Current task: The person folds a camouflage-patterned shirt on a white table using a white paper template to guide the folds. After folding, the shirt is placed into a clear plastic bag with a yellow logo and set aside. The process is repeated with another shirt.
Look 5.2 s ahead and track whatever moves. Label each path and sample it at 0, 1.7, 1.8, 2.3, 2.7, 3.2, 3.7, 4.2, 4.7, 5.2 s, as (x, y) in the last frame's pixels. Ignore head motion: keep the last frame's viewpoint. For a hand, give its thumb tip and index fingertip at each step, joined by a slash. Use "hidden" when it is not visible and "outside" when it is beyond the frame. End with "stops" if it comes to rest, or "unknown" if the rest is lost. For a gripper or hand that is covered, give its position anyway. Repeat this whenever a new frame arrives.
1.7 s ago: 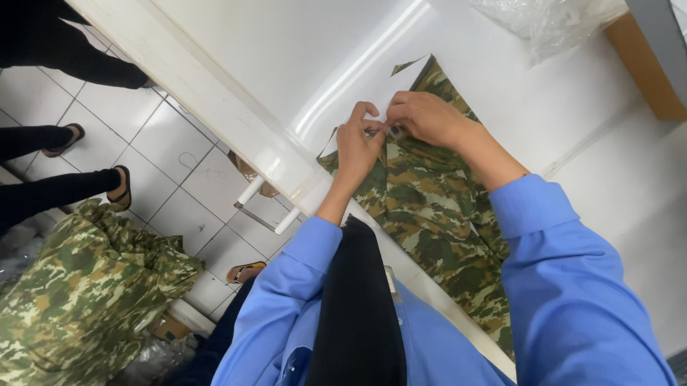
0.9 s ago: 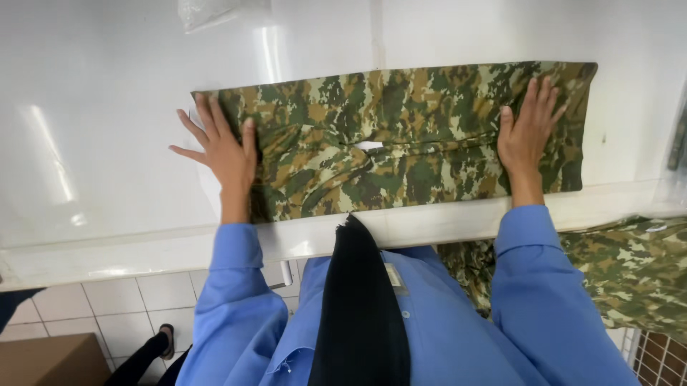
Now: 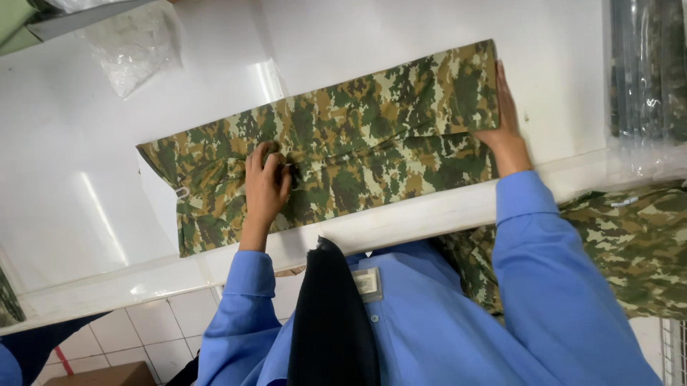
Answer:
camouflage shirt: (338, 148) (410, 129) (401, 138) (291, 154) (308, 146) (292, 171) (320, 188) (316, 185) (312, 179) (309, 171)
white paper template: (159, 198) (159, 198) (159, 198) (159, 198) (222, 148) (221, 120) (255, 112) (288, 103) hidden hidden
left hand: (286, 173)/(282, 169) (349, 146)/(345, 130) (298, 161)/(293, 147) (246, 207)/(244, 199) (260, 221)/(238, 207) (298, 236)/(279, 235) (299, 255)/(294, 258) (242, 147)/(241, 149) (244, 135)/(239, 130) (230, 121)/(213, 116)

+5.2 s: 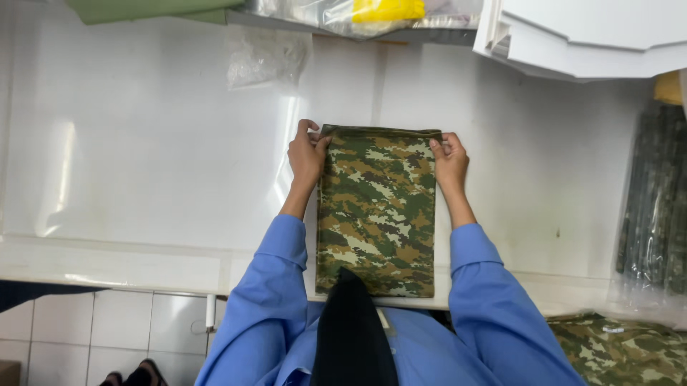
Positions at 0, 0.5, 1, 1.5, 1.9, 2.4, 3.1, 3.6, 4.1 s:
camouflage shirt: (378, 210) (374, 206) (375, 205) (374, 198) (362, 217) (355, 222) (351, 226) (362, 212) (394, 152)
white paper template: hidden hidden (378, 122) (375, 113) (347, 130) (340, 139) (347, 149) (362, 137) (385, 236)
left hand: (331, 143)/(318, 133) (328, 134)/(323, 131) (328, 142)/(332, 133) (332, 125)/(330, 126) (306, 145)/(305, 140) (312, 156)/(313, 147) (315, 155)/(319, 152) (299, 155)/(298, 154) (308, 211)/(303, 217)
right hand: (433, 144)/(434, 142) (435, 147)/(426, 143) (430, 150)/(429, 137) (431, 132)/(436, 132) (409, 141)/(415, 140) (283, 50)/(276, 49) (293, 64)/(285, 54) (401, 221)/(416, 217) (434, 207)/(443, 205)

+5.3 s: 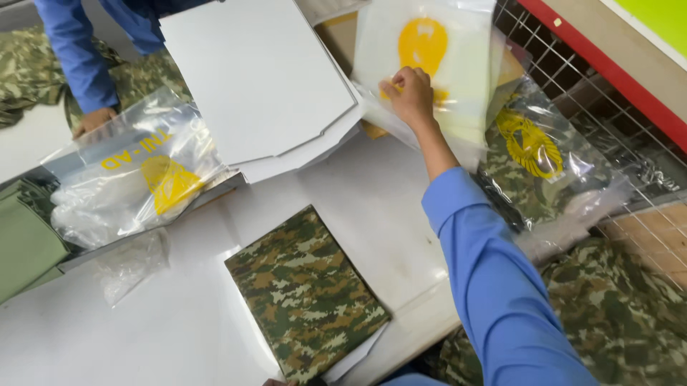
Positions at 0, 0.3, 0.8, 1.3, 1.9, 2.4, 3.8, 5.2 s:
clear plastic bag with yellow logo: (424, 64) (423, 58) (421, 49) (345, 253) (292, 305) (271, 315) (248, 318) (216, 228)
left hand: (307, 349)/(297, 359) (332, 328)/(321, 308) (351, 313)/(343, 285) (313, 220)/(322, 209) (255, 292)/(243, 285) (229, 296)/(230, 276) (295, 288)/(295, 290) (240, 289)/(219, 280)
right hand: (381, 92)/(399, 91) (386, 86)/(392, 91) (419, 49)/(417, 50) (334, 321)/(339, 320) (297, 311)/(294, 310) (273, 237)/(271, 236) (329, 300)/(332, 304) (255, 252)/(245, 227)

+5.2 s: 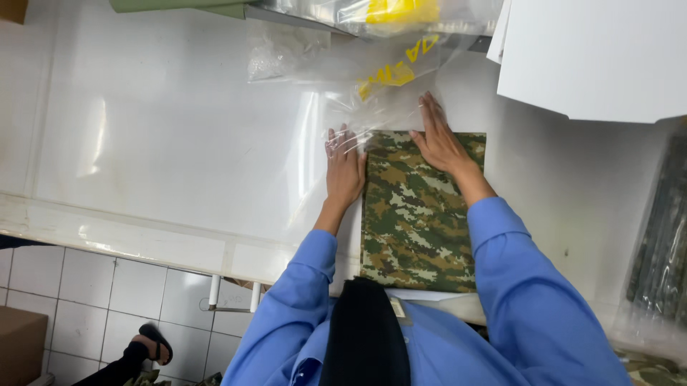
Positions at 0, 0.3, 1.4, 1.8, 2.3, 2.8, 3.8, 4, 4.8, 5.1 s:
camouflage shirt: (421, 211) (421, 211) (435, 230) (429, 229) (427, 215) (416, 230) (413, 189) (385, 189) (380, 179) (403, 172)
white paper template: (419, 295) (419, 295) hidden hidden (432, 305) (424, 318) (458, 261) (443, 254) stops
clear plastic bag with yellow logo: (392, 80) (374, 77) (401, 111) (425, 111) (453, 120) (441, 132) (400, 185) (375, 185) (379, 180) (405, 175)
left hand: (368, 158)/(354, 135) (367, 140)/(353, 129) (482, 173)/(485, 158) (504, 170)/(507, 169) (442, 203)/(452, 192) (360, 198)/(362, 198) (426, 272)/(423, 265) (468, 234)/(467, 214) (461, 276)/(466, 257) (399, 277)/(397, 277)
right hand: (407, 136)/(418, 102) (403, 120)/(408, 97) (482, 206)/(495, 202) (479, 197)/(475, 192) (485, 209)/(504, 199) (482, 224)/(480, 218) (461, 255)/(468, 245) (443, 262)/(462, 243) (437, 255)/(447, 239) (438, 261)/(459, 244)

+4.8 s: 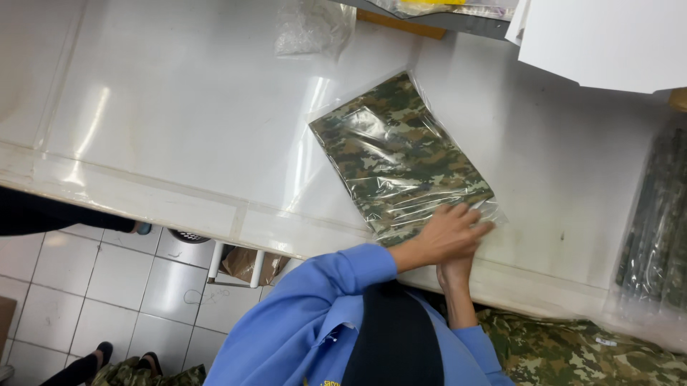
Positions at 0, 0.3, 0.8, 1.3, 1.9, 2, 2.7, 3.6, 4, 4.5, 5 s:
camouflage shirt: (399, 159) (421, 154) (417, 157) (411, 152) (424, 148) (445, 135) (460, 180) outside outside outside outside
white paper template: (455, 232) (454, 232) (463, 229) (460, 218) (475, 207) (472, 215) (456, 261) outside outside outside hidden
clear plastic bag with yellow logo: (399, 159) (424, 157) (422, 166) (418, 160) (428, 152) (450, 146) (458, 186) outside outside outside outside
left hand: (476, 248)/(483, 229) (414, 250)/(412, 251) (438, 246)/(427, 235) (410, 266)/(416, 258) (438, 190)/(422, 169) (444, 161)/(448, 170) (409, 236)/(401, 210) (511, 271)/(502, 256) (524, 252)/(513, 239) (523, 248)/(509, 237) (509, 285)/(505, 278)
right hand: (448, 235)/(458, 221) (449, 242)/(469, 227) (457, 240)/(477, 223) (486, 233)/(489, 220) (502, 182)/(510, 182) (484, 207)/(490, 207) (448, 272)/(425, 265) outside outside outside outside

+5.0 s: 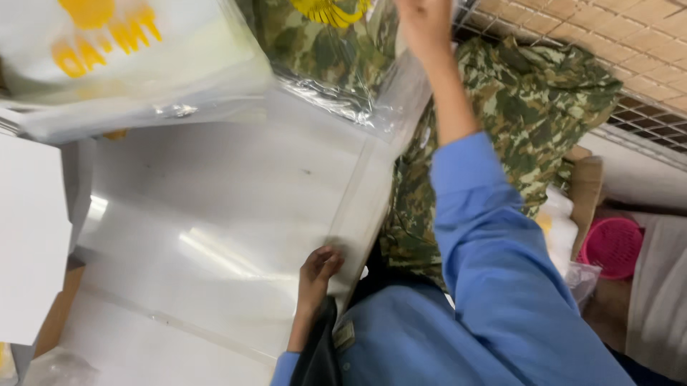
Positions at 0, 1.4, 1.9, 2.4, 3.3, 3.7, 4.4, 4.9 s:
camouflage shirt: (515, 123) (547, 219) (410, 194) (305, 175) (291, 256) (296, 264) (287, 251) (286, 245)
left hand: (338, 264)/(336, 255) outside unknown

